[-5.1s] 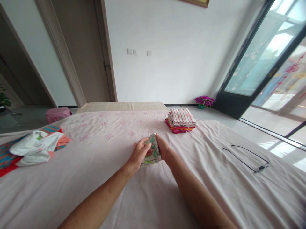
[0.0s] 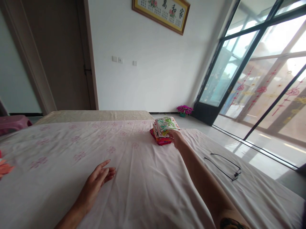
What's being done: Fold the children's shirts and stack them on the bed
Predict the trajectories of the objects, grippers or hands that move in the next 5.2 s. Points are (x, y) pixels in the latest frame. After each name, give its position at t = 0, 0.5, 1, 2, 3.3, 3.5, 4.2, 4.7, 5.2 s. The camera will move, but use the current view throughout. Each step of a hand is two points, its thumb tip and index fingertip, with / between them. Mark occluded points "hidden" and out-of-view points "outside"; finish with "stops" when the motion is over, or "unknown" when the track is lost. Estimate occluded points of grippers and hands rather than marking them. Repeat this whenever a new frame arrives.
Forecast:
white child's shirt with coral trim: outside outside outside hidden (76, 168) stops
right hand: (169, 131)/(167, 130) (163, 121)/(164, 118) unknown

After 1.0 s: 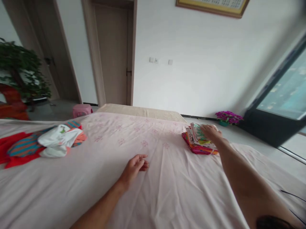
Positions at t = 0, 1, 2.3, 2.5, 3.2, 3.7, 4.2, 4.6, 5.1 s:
white child's shirt with coral trim: (60, 140) hidden (118, 152) (118, 152) (118, 152) (118, 152) (118, 152) (117, 151) (143, 161)

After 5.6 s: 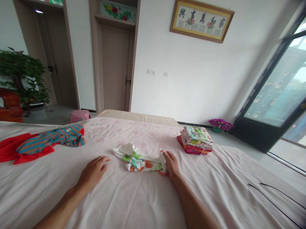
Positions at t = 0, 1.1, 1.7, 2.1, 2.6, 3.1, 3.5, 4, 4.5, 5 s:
white child's shirt with coral trim: (141, 161) (143, 161) (130, 163) (132, 163) (132, 146) (130, 119) (130, 146) (131, 151) (129, 157) (126, 158)
left hand: (106, 164)/(110, 161) (125, 141)/(125, 142) (106, 160)/(108, 158) (103, 169)/(104, 169) (94, 136)/(92, 135) (100, 100)/(96, 99) (101, 160)/(100, 161) (99, 166)/(101, 166) (112, 155)/(108, 161) (109, 146)/(109, 141)
right hand: (164, 152)/(162, 155) (168, 150)/(167, 152) (164, 170)/(161, 163) (166, 176)/(159, 167) (180, 138)/(177, 141) (171, 110)/(168, 110) (166, 158)/(164, 159) (167, 168)/(163, 169) (162, 159)/(158, 160) (148, 162)/(148, 152)

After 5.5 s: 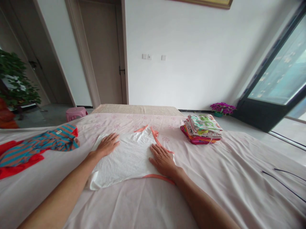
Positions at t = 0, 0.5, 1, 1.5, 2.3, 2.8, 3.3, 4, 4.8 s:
white child's shirt with coral trim: (130, 158) (130, 158) (132, 156) (127, 157) (125, 155) (125, 155) (129, 155) (128, 156) (124, 158)
left hand: (118, 142)/(119, 136) (140, 141)/(139, 134) (129, 138)/(130, 132) (105, 140)/(99, 137) (106, 165)/(105, 153) (105, 166)/(104, 154) (104, 167)/(103, 155) (98, 167)/(100, 159) (173, 183)/(173, 183)
right hand: (150, 159)/(150, 148) (150, 158)/(151, 147) (151, 158)/(152, 147) (151, 158)/(152, 147) (152, 157)/(153, 147) (117, 168)/(122, 154) (165, 156)/(168, 147) (175, 157)/(172, 152) (175, 156)/(174, 156)

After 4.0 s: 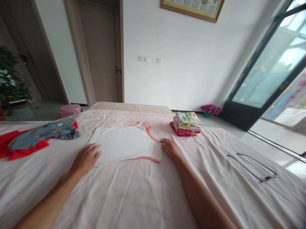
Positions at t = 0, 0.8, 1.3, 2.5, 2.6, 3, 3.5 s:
left hand: (99, 151)/(100, 146) (159, 160)/(159, 161) (161, 163)/(162, 164) (81, 172)/(91, 169) (78, 173)/(88, 171) (96, 161)/(96, 162) (99, 170)/(106, 163)

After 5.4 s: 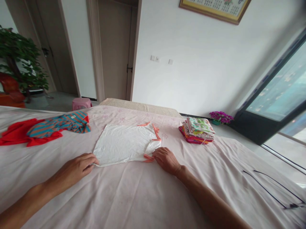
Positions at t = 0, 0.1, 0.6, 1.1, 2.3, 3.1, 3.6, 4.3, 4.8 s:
white child's shirt with coral trim: (126, 144) (127, 143) (128, 136) (129, 135) (133, 144) (132, 146) (135, 147) stops
left hand: (93, 165)/(97, 166) (95, 161)/(98, 161) (105, 132)/(106, 135) (106, 139)/(107, 135) (133, 152)/(134, 144) (111, 142)/(110, 136) (121, 146)/(122, 139) stops
right hand: (155, 157)/(153, 158) (155, 153)/(153, 154) (152, 132)/(151, 134) (155, 138)/(154, 137) (139, 156)/(137, 145) (156, 147)/(155, 140) (159, 130)/(158, 126) (145, 133)/(143, 130) (148, 133)/(148, 128)

